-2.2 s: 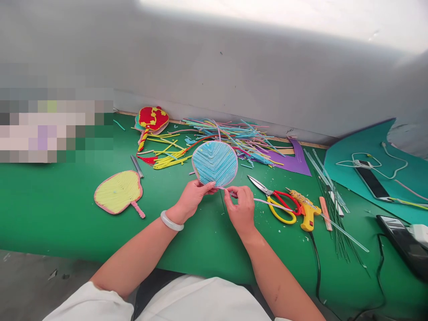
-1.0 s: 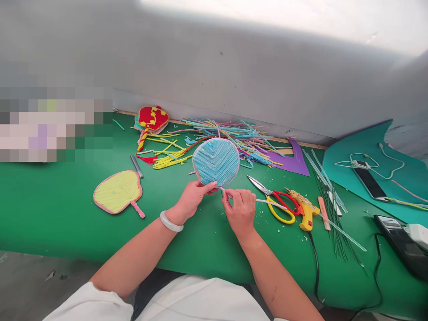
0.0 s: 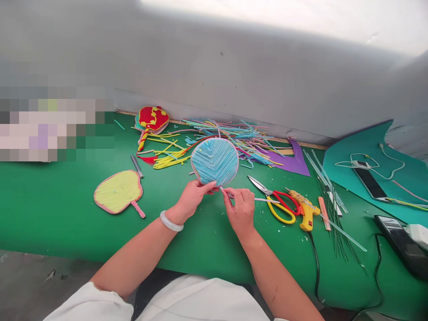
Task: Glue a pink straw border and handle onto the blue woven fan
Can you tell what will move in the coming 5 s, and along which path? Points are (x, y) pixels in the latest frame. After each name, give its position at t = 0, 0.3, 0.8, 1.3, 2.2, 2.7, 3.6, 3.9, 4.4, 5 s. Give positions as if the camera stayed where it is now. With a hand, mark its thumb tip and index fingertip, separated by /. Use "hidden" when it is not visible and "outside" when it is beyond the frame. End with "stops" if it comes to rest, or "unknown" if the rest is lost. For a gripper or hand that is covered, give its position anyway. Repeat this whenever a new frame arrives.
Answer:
blue and yellow woven fan with wire stem: (215, 162) (215, 163) (217, 163) (218, 163) (220, 164) (218, 164) (217, 161) (209, 158) (199, 155) (195, 153)
long pink straw strip: (256, 199) (257, 199) (256, 198) (256, 198) (255, 198) (254, 198) (248, 206) (245, 214) (230, 219) (235, 232)
left hand: (219, 182)/(219, 184) (219, 183)/(219, 185) (219, 183)/(219, 183) (219, 183)/(219, 183) (221, 186)/(219, 182) (222, 187)/(218, 183) (220, 187)/(217, 181) (215, 182)/(211, 177) (207, 177)/(202, 175) (206, 175)/(201, 169)
right hand: (225, 192)/(225, 192) (226, 191)/(227, 192) (225, 192)/(226, 192) (226, 191)/(227, 193) (225, 192)/(226, 194) (223, 193)/(224, 195) (217, 190)/(217, 192) (212, 187)/(213, 190) (200, 184)/(198, 191) (201, 194)/(197, 194)

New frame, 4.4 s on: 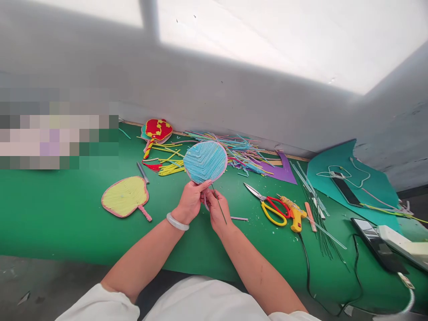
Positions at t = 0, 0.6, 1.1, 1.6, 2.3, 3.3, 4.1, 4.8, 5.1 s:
blue and yellow woven fan with wire stem: (205, 162) (202, 161) (206, 161) (208, 162) (205, 162) (209, 164) (214, 167) (209, 165) (214, 167)
long pink straw strip: (233, 218) (238, 230) (225, 184) (215, 197) (203, 201) (228, 187) (228, 227) (252, 226) (217, 204)
left hand: (213, 181)/(207, 180) (211, 180)/(206, 175) (215, 181)/(211, 174) (214, 183)/(211, 181) (215, 183)/(211, 177) (218, 184)/(214, 178) (218, 188)/(214, 189) (218, 183)/(214, 178) (220, 187)/(217, 182)
right hand: (206, 188)/(203, 195) (207, 196)/(202, 197) (228, 184)/(222, 187) (211, 190)/(205, 199) (202, 208)/(199, 205) (233, 190)/(228, 190) (208, 194)/(204, 203) (216, 192)/(215, 190) (219, 193)/(217, 196)

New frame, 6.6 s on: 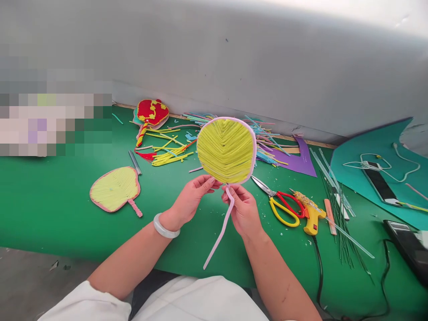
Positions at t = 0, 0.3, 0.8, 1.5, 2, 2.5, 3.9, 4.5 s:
blue and yellow woven fan with wire stem: (226, 151) (215, 155) (209, 154) (204, 150) (204, 150) (206, 150) (202, 152) (197, 148)
long pink straw strip: (223, 230) (226, 230) (228, 229) (230, 224) (224, 225) (226, 226) (225, 223) (223, 218)
left hand: (216, 178)/(221, 180) (215, 179)/(220, 175) (214, 179)/(218, 175) (211, 177)/(213, 174) (222, 191)/(225, 182) (222, 190)/(222, 184) (216, 184)/(215, 180) (215, 182)/(214, 178)
right hand: (228, 188)/(224, 189) (221, 192)/(218, 192) (225, 188)/(214, 192) (219, 190)/(216, 191) (220, 191)/(218, 194) (219, 193)/(218, 193) (215, 192)/(212, 194) (213, 192)/(211, 195)

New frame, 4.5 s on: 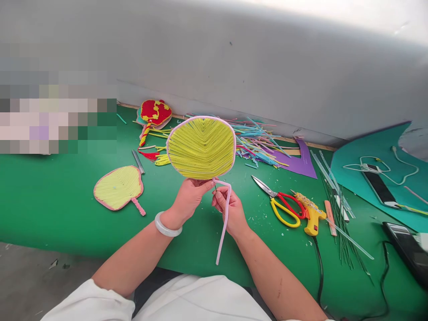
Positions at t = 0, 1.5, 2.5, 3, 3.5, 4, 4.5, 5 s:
blue and yellow woven fan with wire stem: (201, 148) (187, 161) (192, 164) (195, 166) (196, 167) (195, 167) (199, 168) (225, 194)
long pink straw strip: (226, 217) (216, 228) (225, 191) (223, 191) (223, 191) (223, 193) (228, 196) (263, 215)
left hand: (219, 181)/(217, 178) (140, 144)/(173, 134) (178, 151)/(182, 152) (181, 154)/(186, 154) (181, 154)/(186, 154) (189, 158)/(189, 156) (195, 162)/(194, 159) (223, 183)/(220, 182)
right hand: (216, 192)/(214, 194) (227, 190)/(222, 188) (228, 187)/(223, 187) (226, 188)/(222, 189) (225, 188)/(220, 190) (227, 188)/(222, 190) (230, 190)/(226, 192) (254, 227)/(244, 215)

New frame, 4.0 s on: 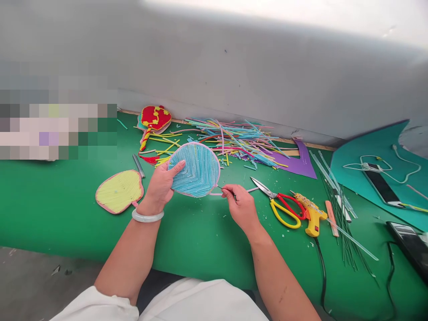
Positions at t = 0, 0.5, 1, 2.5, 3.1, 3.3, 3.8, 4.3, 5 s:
blue and yellow woven fan with wire stem: (194, 169) (197, 171) (223, 196) (217, 190) (217, 189) (217, 193) (220, 181) (217, 181) (214, 182)
long pink straw strip: (221, 194) (227, 197) (261, 216) (247, 229) (254, 227) (256, 231) (252, 230) stops
left hand: (188, 161)/(188, 159) (193, 165)/(193, 162) (221, 185)/(219, 184) (214, 180)/(214, 180) (212, 179)/(212, 178) (214, 182)/(213, 181) (215, 188)/(218, 176) (229, 201)/(221, 184) (226, 203)/(221, 191)
right hand: (226, 190)/(221, 192) (229, 192)/(225, 194) (252, 228)/(242, 216) (244, 238)/(239, 225) (269, 233)/(256, 228) (255, 237)/(247, 235) (244, 239)/(235, 239) (237, 237)/(228, 239) (245, 232)/(233, 232)

